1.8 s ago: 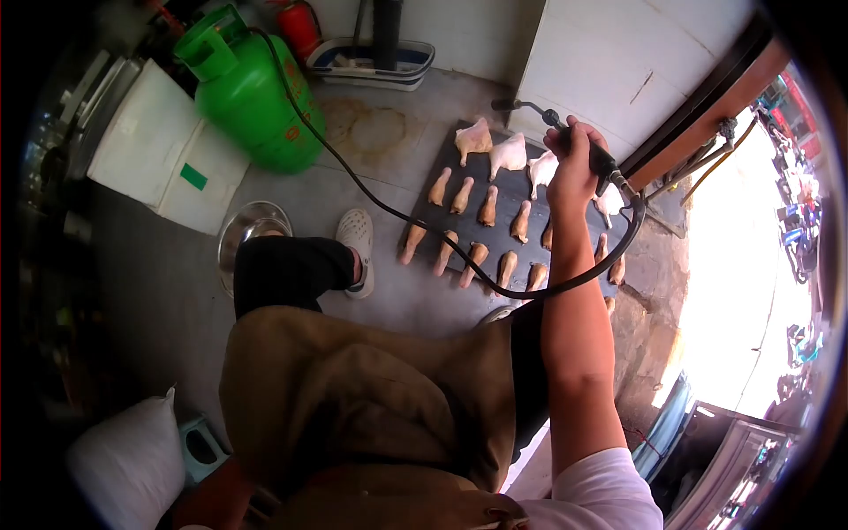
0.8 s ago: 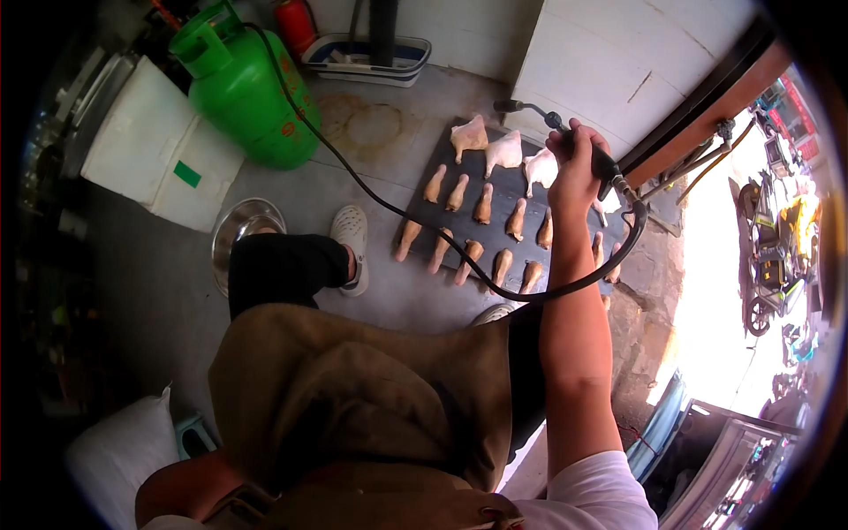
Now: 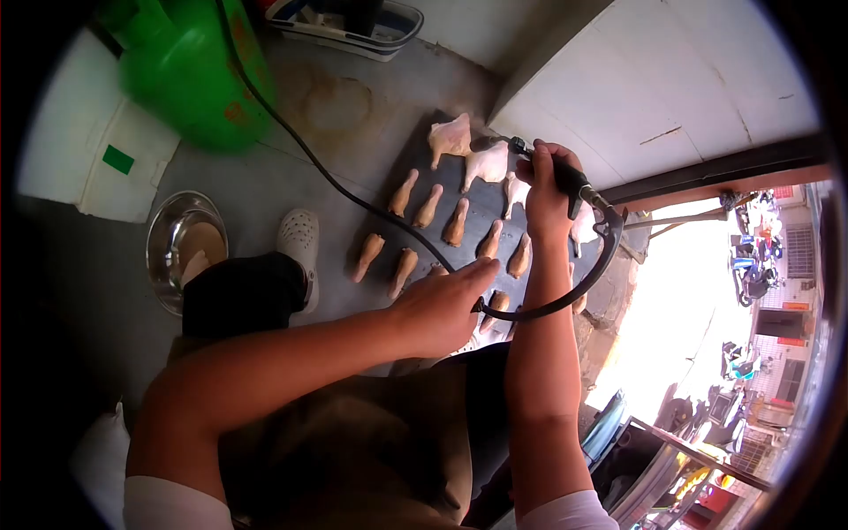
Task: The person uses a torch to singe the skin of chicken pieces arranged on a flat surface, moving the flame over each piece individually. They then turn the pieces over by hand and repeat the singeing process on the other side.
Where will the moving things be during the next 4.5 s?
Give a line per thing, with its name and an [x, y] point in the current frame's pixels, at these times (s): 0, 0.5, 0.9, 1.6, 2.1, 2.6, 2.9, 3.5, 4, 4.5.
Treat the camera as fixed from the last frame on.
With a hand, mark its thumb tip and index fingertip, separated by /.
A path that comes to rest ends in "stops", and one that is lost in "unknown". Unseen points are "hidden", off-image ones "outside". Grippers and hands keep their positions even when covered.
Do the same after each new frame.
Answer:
black gas torch: [559, 172] [525, 136] [519, 127] [485, 93] [532, 125] [541, 134] [543, 130] [510, 127] [450, 121] [441, 100]
black gas hose: [450, 270] [403, 293] [396, 280] [398, 259] [416, 203] [412, 180] [420, 171] [416, 166] [414, 200] [370, 236]
left hand: [470, 314]/[487, 276] [491, 320]/[493, 317] [501, 316]/[507, 308] [483, 298]/[487, 303] [417, 173]/[414, 172] [436, 154]/[434, 157] [431, 156]/[429, 160] [437, 174]/[430, 178] [433, 225]/[421, 230] [423, 264]/[417, 269]
right hand: [541, 147]/[538, 149] [514, 122]/[519, 123] [508, 112]/[511, 114] [468, 83]/[471, 82] [531, 110]/[533, 109] [559, 135]/[557, 128] [562, 133]/[559, 126] [519, 125]/[520, 119] [454, 122]/[457, 118] [447, 97]/[443, 91]

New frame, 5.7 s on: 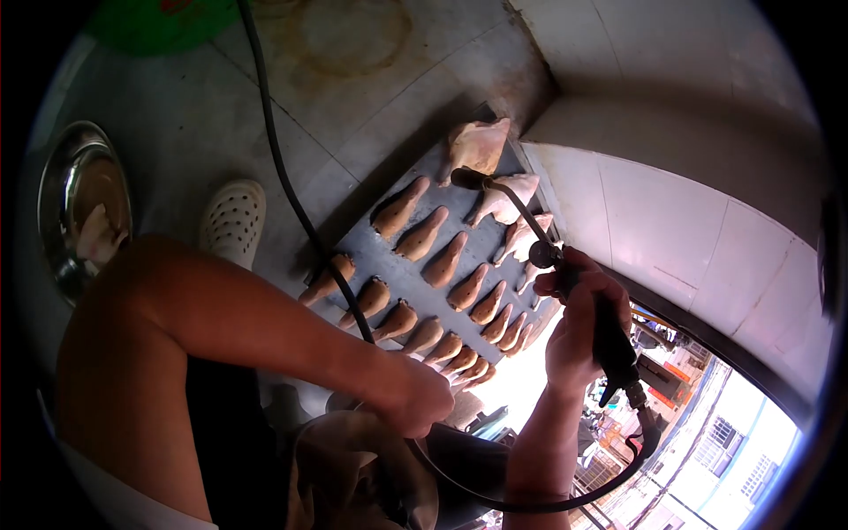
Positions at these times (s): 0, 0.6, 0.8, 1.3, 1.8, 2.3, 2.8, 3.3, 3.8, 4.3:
black gas torch: [572, 281] [606, 254] [609, 243] [610, 236] [617, 227] [624, 235] [624, 241] [625, 244] [624, 232] [626, 222]
right hand: [580, 291]/[579, 278] [616, 261]/[617, 241] [622, 252]/[624, 232] [622, 245]/[622, 222] [630, 231]/[632, 210] [639, 238]/[639, 223] [641, 243]/[637, 231] [640, 245]/[635, 232] [637, 230]/[636, 217] [641, 219]/[636, 207]

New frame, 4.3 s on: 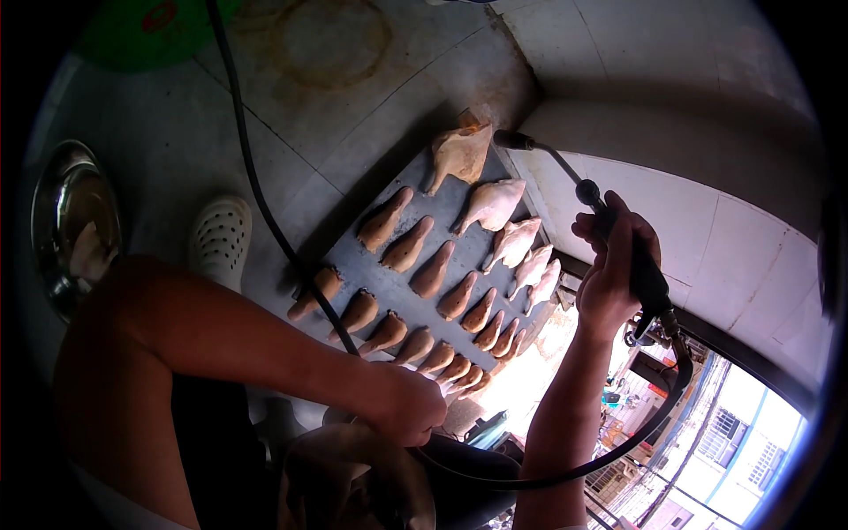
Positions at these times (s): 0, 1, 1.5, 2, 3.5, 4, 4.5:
black gas torch: [611, 225] [633, 209] [641, 212] [646, 224] [633, 269] [623, 301] [465, 342]
black gas hose: [350, 344] [362, 340] [376, 328] [376, 326] [378, 328] [373, 334] [342, 336]
left hand: [417, 433]/[408, 425] [445, 420]/[423, 413] [464, 401]/[444, 397] [464, 401]/[444, 396] [463, 410]/[437, 404] [449, 420]/[427, 412] [417, 426]/[401, 419]
right hand: [626, 221]/[620, 210] [636, 195]/[627, 185] [645, 190]/[634, 185] [651, 208]/[640, 199] [643, 261]/[634, 249] [631, 295]/[629, 284] [464, 343]/[467, 323]

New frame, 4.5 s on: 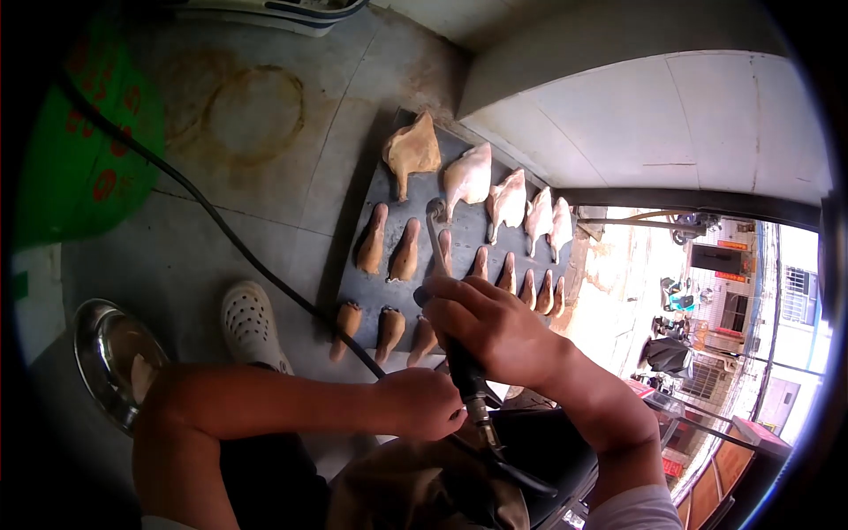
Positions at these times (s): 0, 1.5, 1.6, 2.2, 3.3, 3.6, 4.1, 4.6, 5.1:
black gas torch: [448, 325] [444, 337] [450, 348] [486, 397] [594, 330] [596, 327] [600, 325] [599, 337] [611, 342]
black gas hose: [364, 358] [354, 367] [345, 380] outside [463, 447] [465, 450] [453, 455] [442, 468] [447, 474]
left hand: [460, 414]/[445, 412] [446, 424]/[434, 420] [431, 439]/[416, 432] outside [509, 468]/[499, 471] [509, 470]/[502, 473] [503, 479]/[496, 479] [494, 498]/[489, 497] [503, 507]/[493, 509]
right hand: [450, 326]/[440, 308] [450, 344]/[441, 326] [454, 352]/[447, 334] [486, 401]/[482, 389] [597, 317]/[592, 307] [599, 315]/[593, 304] [602, 315]/[598, 301] [601, 328]/[597, 315] [608, 334]/[603, 317]

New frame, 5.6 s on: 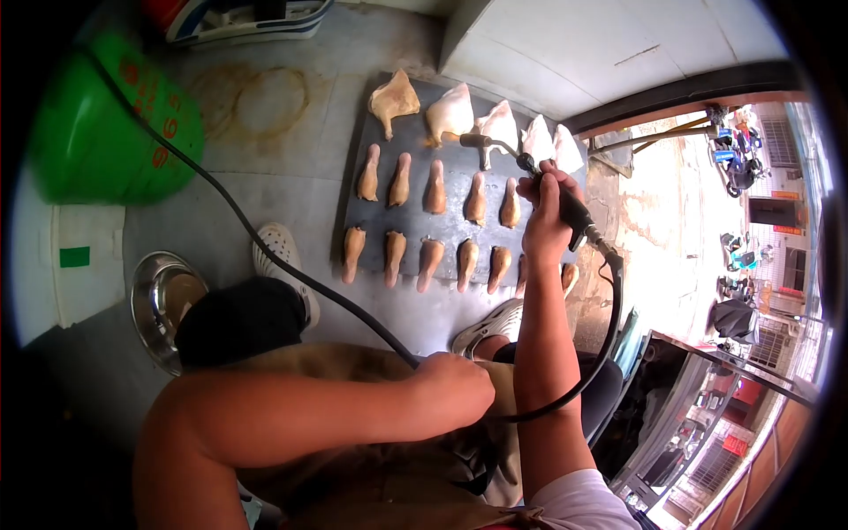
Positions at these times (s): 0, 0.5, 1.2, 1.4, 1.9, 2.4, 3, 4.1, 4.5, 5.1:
black gas torch: [553, 189] [546, 202] [539, 199] [548, 195] [551, 191] [557, 186] [560, 174] [542, 127] [518, 90] [480, 42]
black gas hose: [395, 344] [392, 349] [391, 348] [392, 347] [392, 347] [390, 347] [390, 346] [401, 340] [405, 333] [405, 322]
left hand: [461, 402]/[454, 404] [453, 407]/[446, 409] [452, 407]/[447, 408] [453, 407]/[448, 408] [455, 408]/[448, 409] [457, 405]/[450, 406] [458, 403]/[452, 406] [475, 394]/[465, 397] [491, 388]/[483, 391] [524, 373]/[510, 371]
right hand: [549, 176]/[548, 170] [543, 191]/[543, 186] [540, 187]/[538, 182] [548, 184]/[545, 177] [553, 180]/[552, 175] [559, 176]/[559, 171] [560, 162]/[559, 156] [531, 115]/[531, 110] [498, 81]/[496, 77] [452, 39]/[453, 39]

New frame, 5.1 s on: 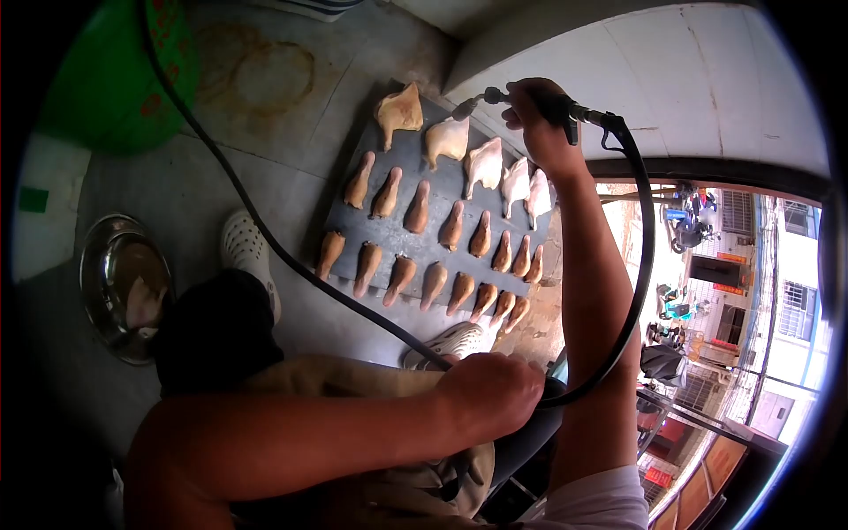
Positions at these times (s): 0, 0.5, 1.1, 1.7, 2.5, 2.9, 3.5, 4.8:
black gas torch: [537, 103] [516, 85] [520, 80] [536, 86] [547, 90] [548, 95] [566, 114] [566, 149]
black gas hose: [416, 344] [419, 344] [425, 335] [433, 333] [431, 330] [433, 330] [433, 329] [429, 335]
left hand: [525, 394]/[512, 393] [533, 385]/[520, 384] [542, 369]/[530, 372] [541, 364]/[527, 368] [542, 360]/[527, 365] [544, 360]/[525, 362] [536, 365]/[520, 368] [516, 378]/[506, 377]
right hand: [516, 92]/[512, 90] [494, 76]/[492, 78] [500, 71]/[499, 73] [516, 77]/[512, 80] [526, 79]/[523, 79] [529, 84]/[525, 84] [552, 100]/[546, 103] [555, 134]/[552, 136]

